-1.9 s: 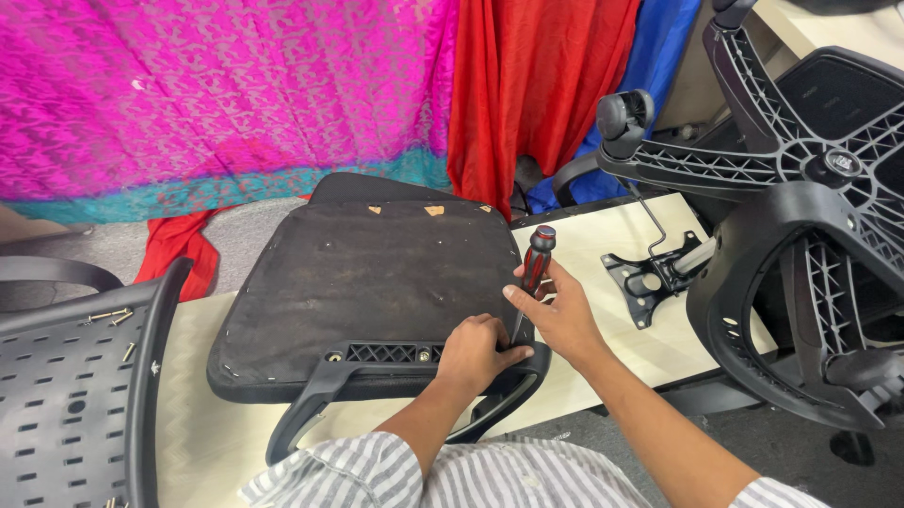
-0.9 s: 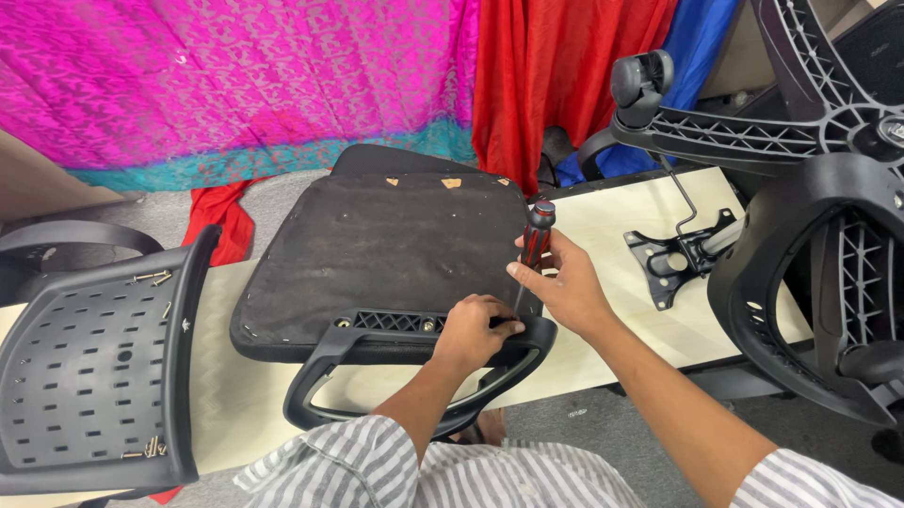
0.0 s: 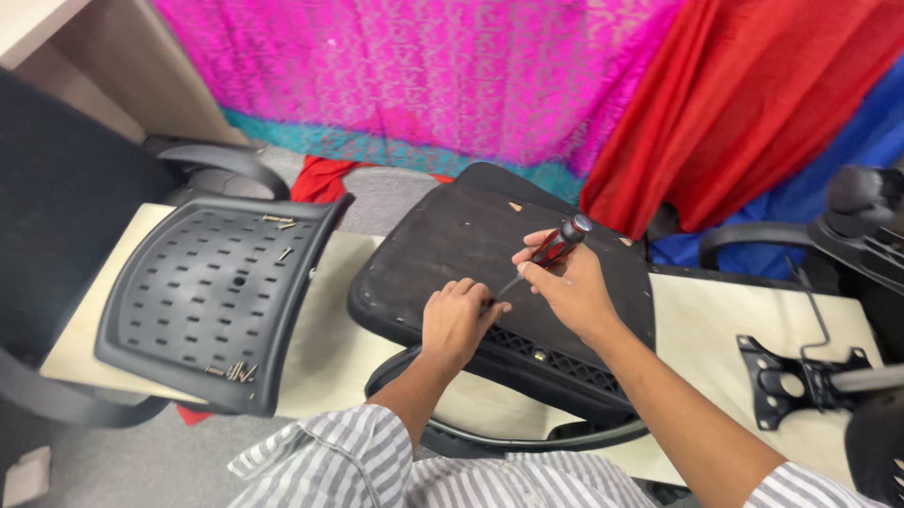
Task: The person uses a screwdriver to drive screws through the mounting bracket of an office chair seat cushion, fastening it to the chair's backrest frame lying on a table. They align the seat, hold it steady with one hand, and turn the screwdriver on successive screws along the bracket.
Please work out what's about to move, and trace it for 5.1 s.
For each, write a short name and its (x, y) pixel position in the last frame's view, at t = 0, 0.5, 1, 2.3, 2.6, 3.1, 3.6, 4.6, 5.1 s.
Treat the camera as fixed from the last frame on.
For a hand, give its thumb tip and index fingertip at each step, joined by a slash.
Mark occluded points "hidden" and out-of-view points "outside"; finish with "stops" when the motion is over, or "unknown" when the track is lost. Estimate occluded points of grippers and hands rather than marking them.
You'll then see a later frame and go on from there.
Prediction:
red and black screwdriver: (542, 255) (460, 264) (439, 268) (544, 273) (519, 271) (504, 266) (496, 268) (502, 274) (497, 268)
brass-coloured screw: (540, 356) (540, 356) (540, 356) (540, 356) (540, 356) (540, 356) (424, 333) (457, 335) (458, 335)
left hand: (508, 309)/(488, 306) (427, 295)/(410, 294) (408, 300)/(394, 285) (458, 375)/(459, 293) (450, 376)/(456, 308) (447, 370)/(458, 302) (448, 368)/(458, 303) (437, 350)/(446, 322) (440, 351)/(446, 322)
right hand: (524, 266)/(528, 243) (442, 277)/(450, 262) (421, 280)/(425, 264) (535, 278)/(586, 220) (506, 277)/(554, 218) (495, 262)/(526, 210) (495, 245)/(512, 214) (491, 268)/(514, 269) (502, 263)/(498, 255)

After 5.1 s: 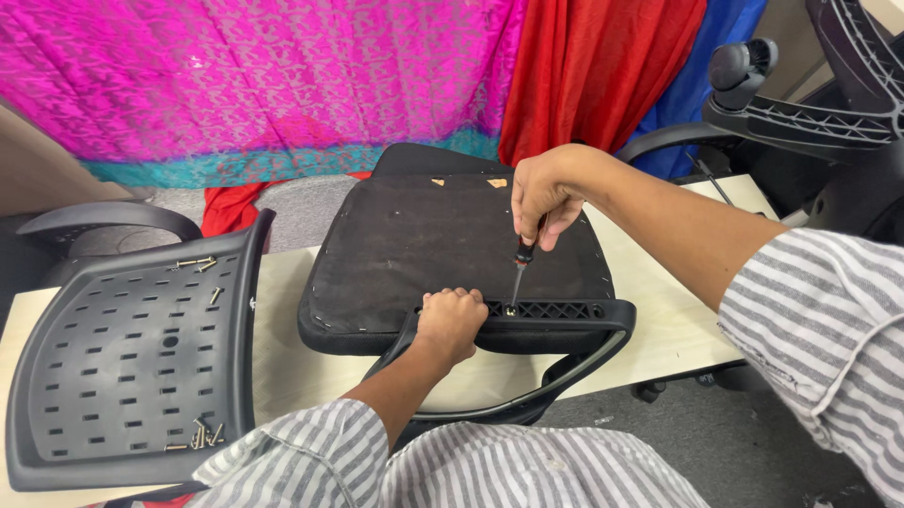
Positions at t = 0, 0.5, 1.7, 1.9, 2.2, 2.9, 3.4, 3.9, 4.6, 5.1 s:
left hand: (461, 339)/(466, 309) (460, 338)/(466, 307) (460, 340)/(466, 299) (459, 341)/(466, 297) (458, 341)/(466, 301) (457, 342)/(464, 299) (456, 339)/(464, 300) (457, 341)/(464, 301) (453, 341)/(464, 297) (506, 370)/(488, 359)
right hand: (531, 244)/(526, 235) (532, 248)/(535, 247) (526, 219)/(539, 193) (527, 231)/(558, 204) (533, 227)/(549, 198) (515, 232)/(528, 186) (527, 232)/(538, 190) (520, 233)/(531, 190) (506, 241)/(527, 189) (516, 237)/(540, 186)

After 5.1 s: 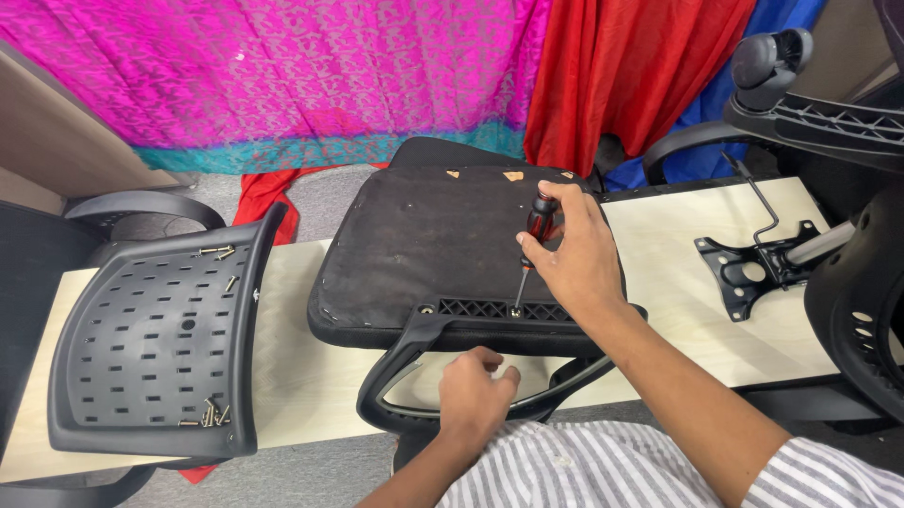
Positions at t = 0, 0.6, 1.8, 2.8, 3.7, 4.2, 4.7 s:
left hand: (513, 373)/(497, 360) (478, 294)/(462, 342) stops
right hand: (522, 239)/(547, 186) (510, 222)/(534, 194) (522, 213)/(542, 195) (523, 206)/(535, 185) (504, 238)/(514, 203) (527, 248)/(565, 186) (529, 255)/(538, 186)

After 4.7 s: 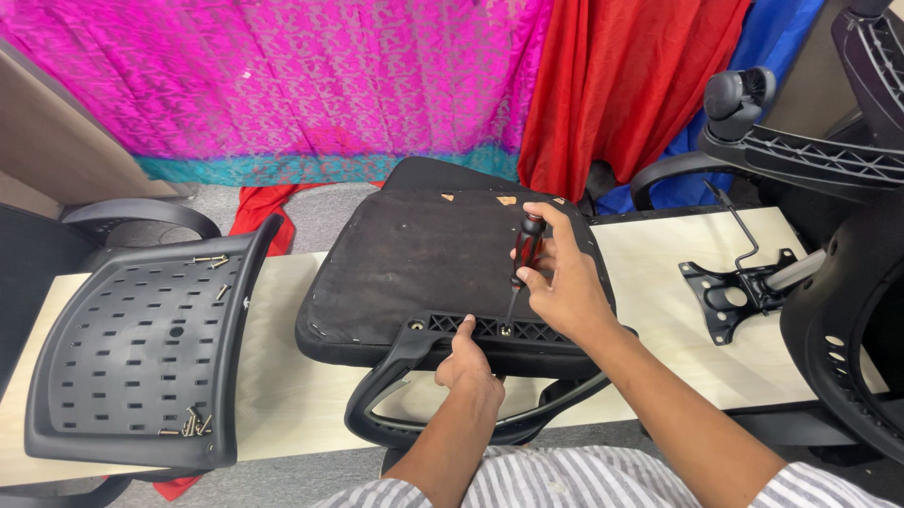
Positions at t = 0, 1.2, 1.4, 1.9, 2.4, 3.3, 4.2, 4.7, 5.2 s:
right hand: (520, 274)/(531, 208) (505, 275)/(519, 210) (508, 273)/(524, 208) (512, 256)/(531, 208) (529, 254)/(547, 259) (537, 268)/(512, 248) (530, 269)/(506, 261) (524, 271)/(539, 263) (526, 278)/(513, 266)

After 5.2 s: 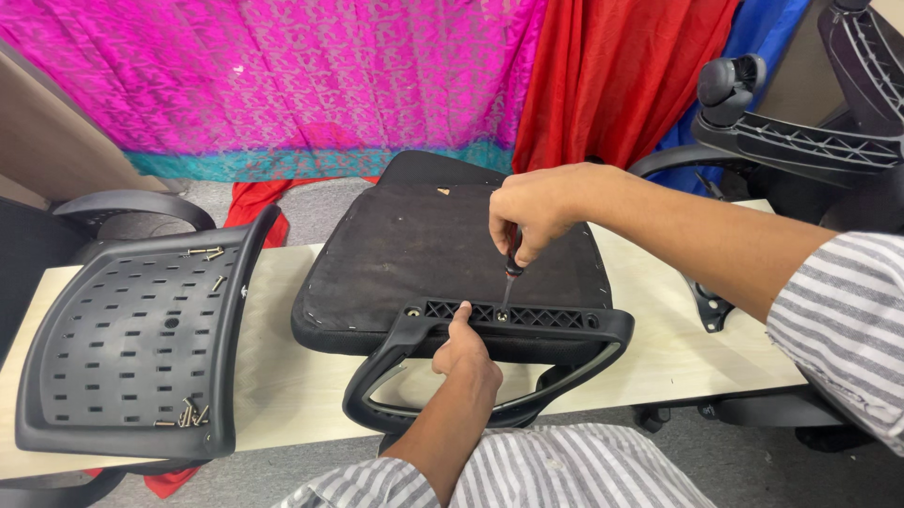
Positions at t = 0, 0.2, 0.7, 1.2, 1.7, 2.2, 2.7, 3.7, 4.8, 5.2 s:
red and black screwdriver: (514, 257) (523, 256) (521, 257) (518, 260) (521, 263) (514, 264) (508, 260) (512, 221) stops
left hand: (467, 305)/(457, 345) (465, 305)/(469, 332) (460, 309)/(470, 332) (460, 311)/(471, 328) (460, 308)/(469, 329) (459, 310)/(469, 327) (451, 303)/(462, 322) (455, 284)/(466, 307) (457, 287)/(458, 320) (458, 287)/(460, 321)
right hand: (523, 266)/(510, 254) (518, 247)/(544, 247) (531, 254)/(533, 252) (541, 259)/(513, 262) (527, 257)/(539, 253) (519, 267)/(516, 262) (515, 270)/(517, 249) (499, 210)/(530, 137) (520, 206)/(526, 206) (526, 205)/(518, 213)

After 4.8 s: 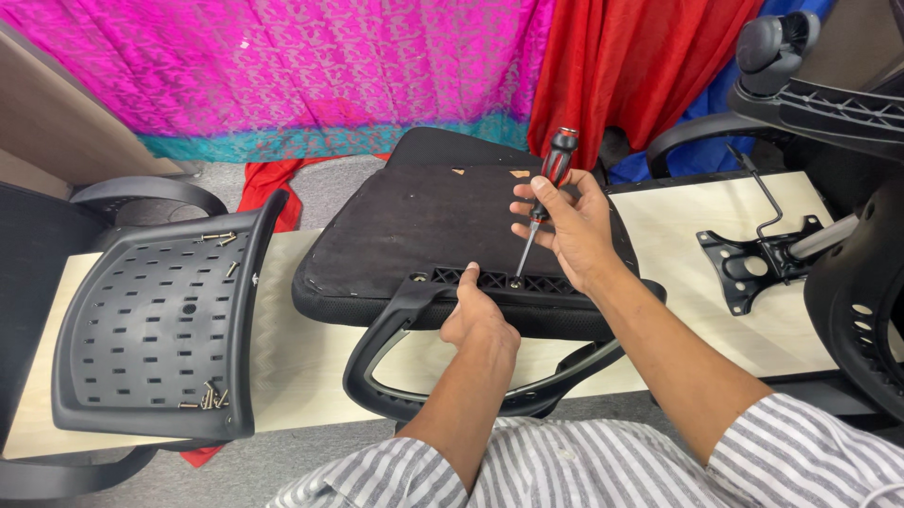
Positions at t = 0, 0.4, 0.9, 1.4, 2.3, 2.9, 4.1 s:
red and black screwdriver: (544, 198) (538, 199) (531, 199) (526, 201) (520, 208) (535, 212) (547, 211)
right hand: (538, 180)/(545, 181) (546, 180)/(537, 189) (528, 201)/(529, 203) (534, 200)/(521, 207) (523, 216)/(518, 213) (543, 211)/(522, 216) (549, 216)/(528, 218)

